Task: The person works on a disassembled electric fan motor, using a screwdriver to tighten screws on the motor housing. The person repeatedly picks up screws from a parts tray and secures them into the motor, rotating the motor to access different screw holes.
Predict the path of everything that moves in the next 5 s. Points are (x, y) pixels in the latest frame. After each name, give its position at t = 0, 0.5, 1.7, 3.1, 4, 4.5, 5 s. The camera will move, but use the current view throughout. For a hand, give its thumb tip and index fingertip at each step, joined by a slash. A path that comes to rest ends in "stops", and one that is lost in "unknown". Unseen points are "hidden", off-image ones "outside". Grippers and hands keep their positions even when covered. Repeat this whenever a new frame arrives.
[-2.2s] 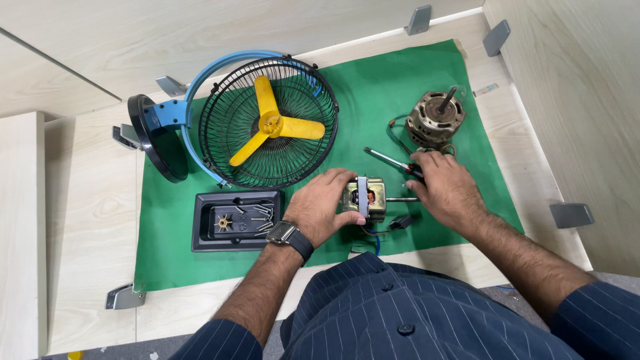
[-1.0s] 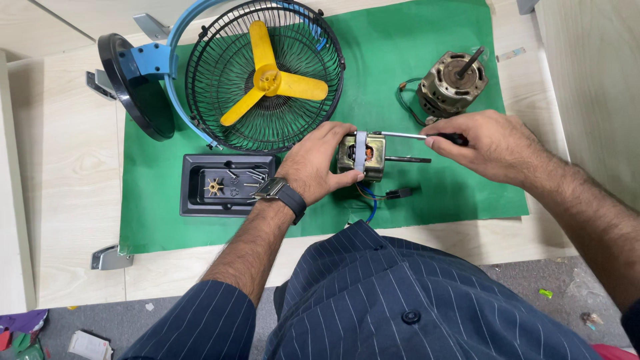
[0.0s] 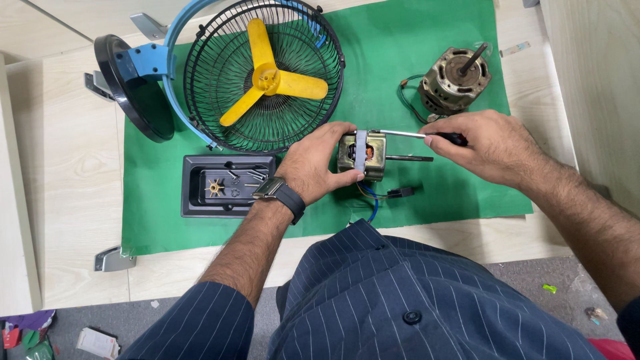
right hand: (429, 144)/(430, 136) (432, 144)/(430, 137) (430, 158)/(432, 135) (438, 158)/(448, 132) (449, 157)/(455, 136) (448, 163)/(450, 132) (451, 147)/(452, 128)

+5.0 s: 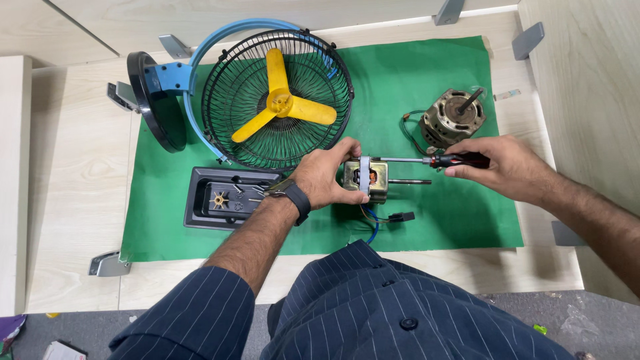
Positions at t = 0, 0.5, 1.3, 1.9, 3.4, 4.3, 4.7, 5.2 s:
left hand: (365, 201)/(357, 156) (363, 201)/(355, 155) (362, 203)/(356, 156) (363, 201)/(357, 154) (368, 206)/(358, 144) (369, 205)/(358, 150) (361, 222)/(361, 155) (361, 215)/(354, 156)
right hand: (449, 174)/(450, 158) (444, 187)/(447, 166) (443, 162)/(443, 178) (442, 182)/(445, 166) (433, 191)/(438, 162) (372, 193)/(382, 153) (376, 217)/(386, 164) (366, 216)/(375, 161)

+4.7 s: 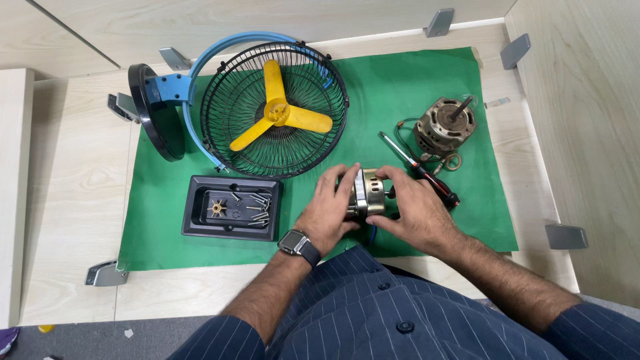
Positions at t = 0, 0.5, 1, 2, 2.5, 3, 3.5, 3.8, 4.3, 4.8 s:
silver screw: hidden hidden hidden hidden hidden hidden hidden (255, 204) (358, 166) (372, 166)
left hand: (356, 229)/(356, 163) (357, 222)/(349, 165) (359, 218)/(347, 167) (362, 216)/(346, 165) (362, 210)/(336, 158) (249, 200)/(244, 196) (267, 206)/(247, 201) (264, 202)/(251, 205) (352, 166)/(347, 163) (373, 166)/(365, 163)
right hand: (372, 224)/(380, 172) (362, 223)/(370, 169) (362, 219)/(365, 166) (363, 210)/(368, 170) (366, 200)/(371, 164) (368, 201)/(374, 164) (368, 202)/(373, 165) (367, 202)/(373, 165) (364, 207)/(365, 163) (378, 166)/(380, 165)

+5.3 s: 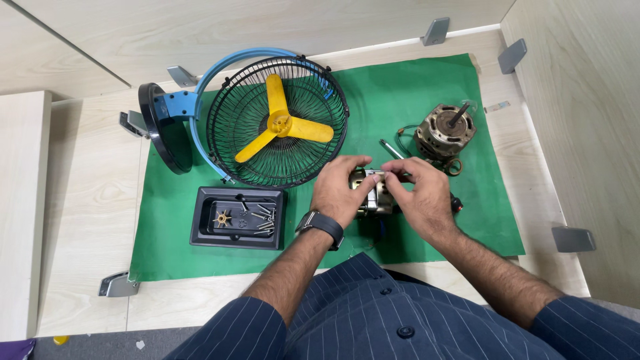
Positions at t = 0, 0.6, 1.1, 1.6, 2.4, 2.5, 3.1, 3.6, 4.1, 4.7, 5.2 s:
left hand: (378, 179)/(367, 162) (376, 187)/(362, 173) (377, 190)/(360, 175) (364, 179)/(358, 167) (282, 192)/(296, 183) (255, 200)/(271, 192) (271, 224)/(267, 216) (271, 215)/(264, 216) (271, 214)/(263, 217) (270, 221)/(264, 219) (272, 221)/(265, 219)
right hand: (388, 174)/(386, 166) (382, 176)/(383, 174) (381, 176)/(380, 171) (365, 185)/(379, 166) (354, 222)/(362, 169) stops

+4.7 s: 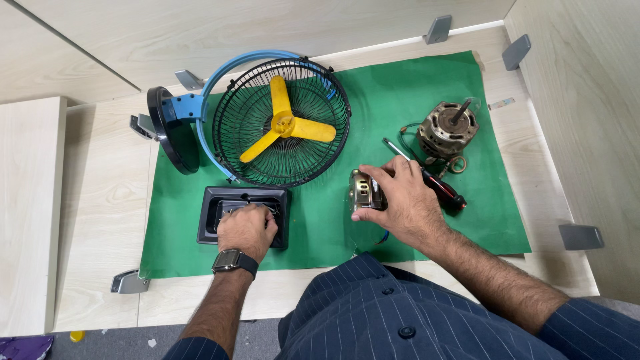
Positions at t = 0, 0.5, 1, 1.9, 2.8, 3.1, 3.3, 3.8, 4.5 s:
left hand: (273, 224)/(267, 222) (275, 223)/(268, 222) (265, 218)/(261, 212) (273, 215)/(268, 216) (286, 188)/(282, 191) (339, 165)/(329, 163) (357, 169)/(348, 169) (364, 166)/(355, 169) (362, 170)/(351, 173)

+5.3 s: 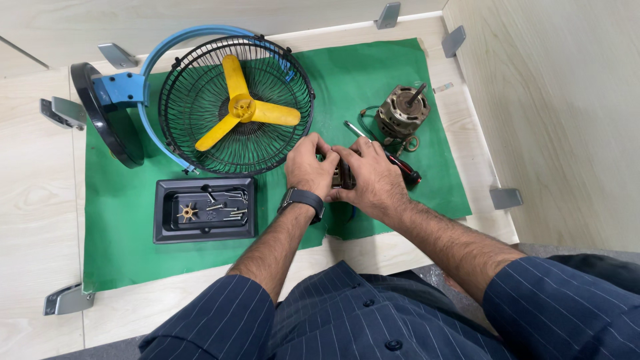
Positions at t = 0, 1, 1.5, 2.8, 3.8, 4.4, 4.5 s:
left hand: (335, 155)/(325, 154) (327, 154)/(322, 141) (324, 153)/(325, 145) (338, 160)/(339, 139) (336, 153)/(334, 141) (335, 157)/(326, 141) (336, 156)/(327, 140)
right hand: (328, 203)/(337, 150) (328, 197)/(337, 149) (332, 201)/(339, 150) (336, 199)/(348, 152) (336, 199)/(349, 147) (339, 202)/(354, 148) (338, 202)/(354, 149)

